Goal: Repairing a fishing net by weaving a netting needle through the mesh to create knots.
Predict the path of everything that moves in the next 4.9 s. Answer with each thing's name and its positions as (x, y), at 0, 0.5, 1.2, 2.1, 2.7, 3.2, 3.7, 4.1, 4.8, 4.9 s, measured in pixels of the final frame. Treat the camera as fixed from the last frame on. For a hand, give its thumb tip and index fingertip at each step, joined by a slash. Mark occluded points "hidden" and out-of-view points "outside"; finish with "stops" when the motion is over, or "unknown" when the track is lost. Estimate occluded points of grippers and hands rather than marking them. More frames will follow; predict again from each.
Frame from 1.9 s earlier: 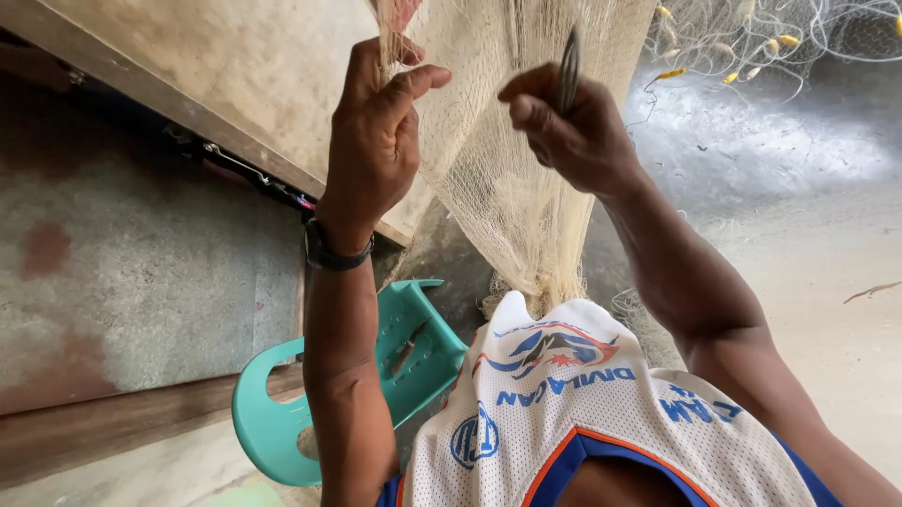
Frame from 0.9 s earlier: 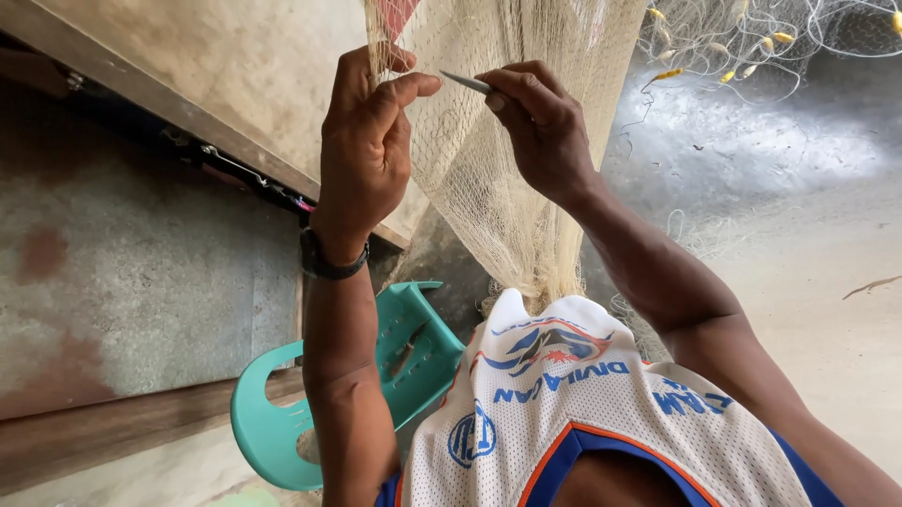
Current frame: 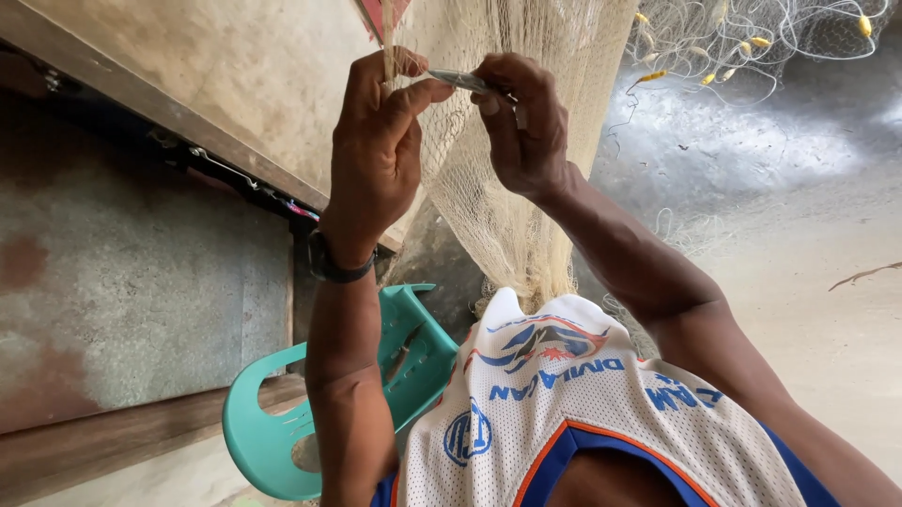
grey netting needle: (468, 83) (504, 129) (559, 100) (613, 76) (538, 80) (537, 128) (553, 129) (564, 147) (623, 154) (550, 200)
beige fishing net: (500, 176) (502, 190) (502, 140) (541, 141) (542, 149) (549, 103) (571, 115) (599, 103) (576, 126) (580, 125)
left hand: (405, 105)/(448, 81) (425, 109)/(466, 88) (453, 126)/(443, 107) (515, 114)/(509, 100) (496, 107)/(498, 94) (492, 106)/(493, 94) (525, 102)/(511, 80) (548, 108)/(557, 101) (525, 94)/(525, 93) (527, 101)/(528, 99)
right hand: (490, 94)/(489, 69) (480, 131)/(491, 92) (559, 95)/(549, 86) (584, 92)/(594, 88) (514, 109)/(504, 96) (511, 153)/(502, 159) (522, 148)/(514, 159) (533, 156)/(528, 165) (607, 175)/(609, 150) (568, 217)/(558, 198)

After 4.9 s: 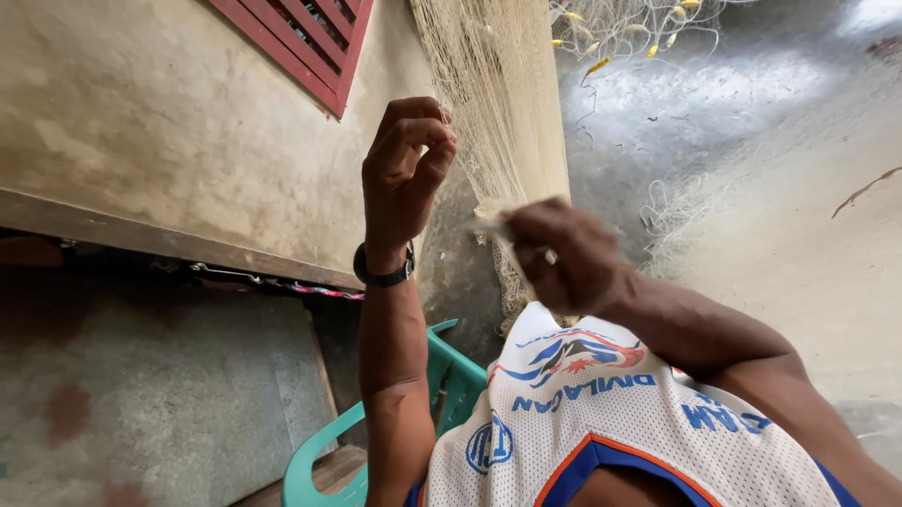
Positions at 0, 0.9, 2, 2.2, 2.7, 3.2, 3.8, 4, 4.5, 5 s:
grey netting needle: (496, 225) (314, 384) (299, 501) outside hidden hidden hidden hidden (455, 144) (439, 124)
beige fishing net: (507, 148) (502, 157) (510, 175) (510, 177) (515, 180) (520, 180) (524, 179) (522, 173) (487, 190) (488, 187)
left hand: (449, 143)/(450, 141) (408, 151)/(411, 151) (384, 113)/(386, 104) (387, 107)/(390, 100) (392, 116)/(397, 114) (421, 124)/(427, 120) (433, 132)/(435, 126) (417, 132)/(427, 126) (390, 135)/(392, 137) (410, 143)/(414, 140)
right hand: (518, 237)/(504, 222) (382, 378)/(338, 346) outside/(289, 469) outside/(283, 498) outside outside outside outside (484, 154)/(482, 136) (466, 135)/(459, 118)

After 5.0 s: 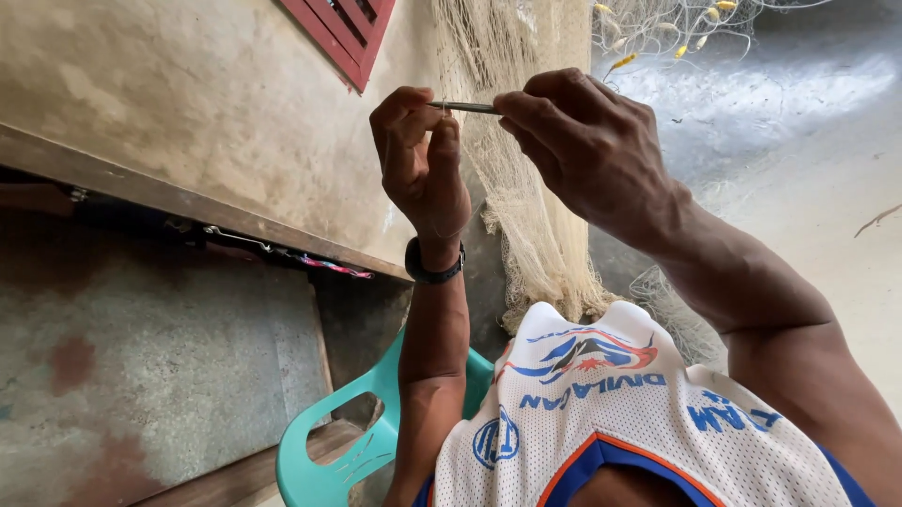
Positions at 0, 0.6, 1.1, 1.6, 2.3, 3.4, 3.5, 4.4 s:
grey netting needle: (476, 107) (443, 77) (567, 107) (506, 225) (624, 170) (403, 341) (419, 341) (412, 133)
beige fishing net: (519, 176) (536, 216) (526, 178) (517, 139) (512, 170) (528, 147) (522, 145) (546, 98)
left hand: (444, 124)/(449, 121) (474, 112)/(474, 99) (463, 110)/(470, 104) (446, 126)/(452, 122) (439, 155)/(439, 152) (431, 165)/(434, 158) (425, 153)/(428, 152) (457, 158)/(457, 149)
right hand: (502, 120)/(497, 102) (448, 93)/(447, 80) (583, 73)/(570, 58) (501, 230)/(488, 213) (615, 196)/(603, 182) (436, 334)/(431, 320) (455, 330)/(442, 323) (430, 150)/(421, 117)

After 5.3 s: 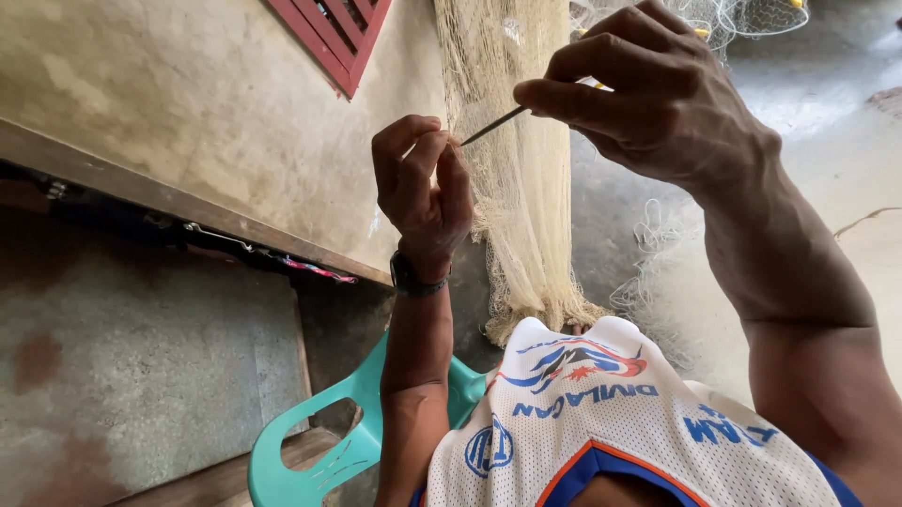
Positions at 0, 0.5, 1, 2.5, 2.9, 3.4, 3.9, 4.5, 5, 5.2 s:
grey netting needle: (500, 121) (465, 293) hidden (477, 268) (531, 229) (510, 153) (445, 218) (625, 164) (834, 100) (632, 270)
beige fishing net: (519, 169) (506, 143) (511, 157) (531, 146) (521, 147) (519, 174) (533, 108) (540, 154) (548, 155) (538, 141)
left hand: (441, 141)/(449, 140) (441, 156)/(446, 147) (423, 146)/(429, 140) (496, 169)/(483, 146) (441, 159)/(464, 138) (444, 170)/(468, 145) (477, 171)/(509, 146) (496, 142)/(508, 118) (509, 147)/(511, 128) (500, 146)/(499, 133)
right hand: (537, 94)/(520, 96) (483, 287)/(461, 274) (706, 188)/(708, 183) (516, 288)/(479, 252) (571, 237)/(542, 214) (551, 147)/(538, 136) (474, 191)/(469, 198) (721, 198)/(740, 182) (753, 111)/(725, 133) (624, 306)/(612, 272)

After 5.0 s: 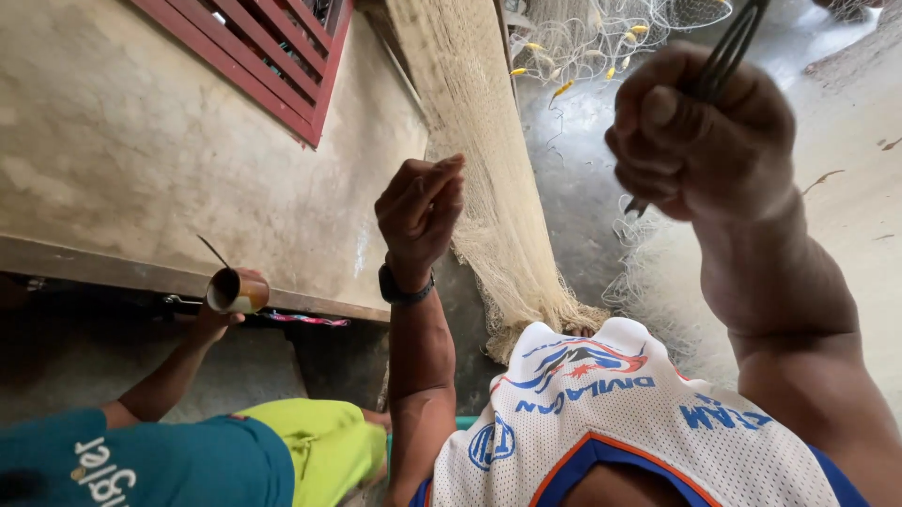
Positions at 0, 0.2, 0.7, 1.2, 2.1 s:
grey netting needle: (705, 92) (571, 270) (508, 202) (469, 190) (450, 216)
beige fishing net: (490, 176) (480, 164) (479, 167) (477, 140) (480, 139)
left hand: (454, 174)/(450, 157) (446, 175)/(441, 163) (422, 192)/(433, 175) (412, 209)/(445, 180) (430, 208)/(475, 188)
right hand: (640, 112)/(626, 133) (570, 305)/(555, 274) (532, 212)/(501, 189) (491, 187)/(489, 170) (495, 195)/(474, 184)

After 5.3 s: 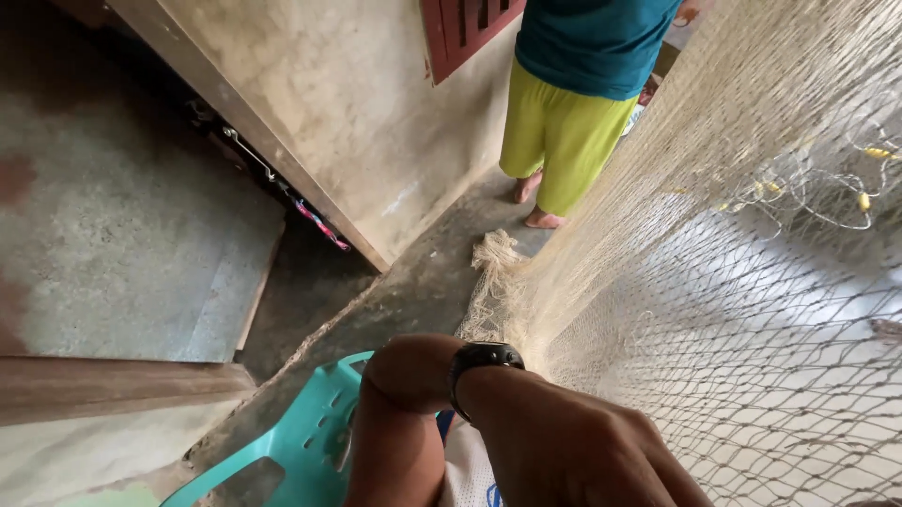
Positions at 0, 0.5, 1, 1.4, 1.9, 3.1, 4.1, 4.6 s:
grey netting needle: hidden outside (665, 496) (424, 422) (433, 431) outside outside (623, 354)
beige fishing net: hidden (673, 232) (631, 240) (628, 255) (641, 268) (629, 325) (675, 314) (656, 315)

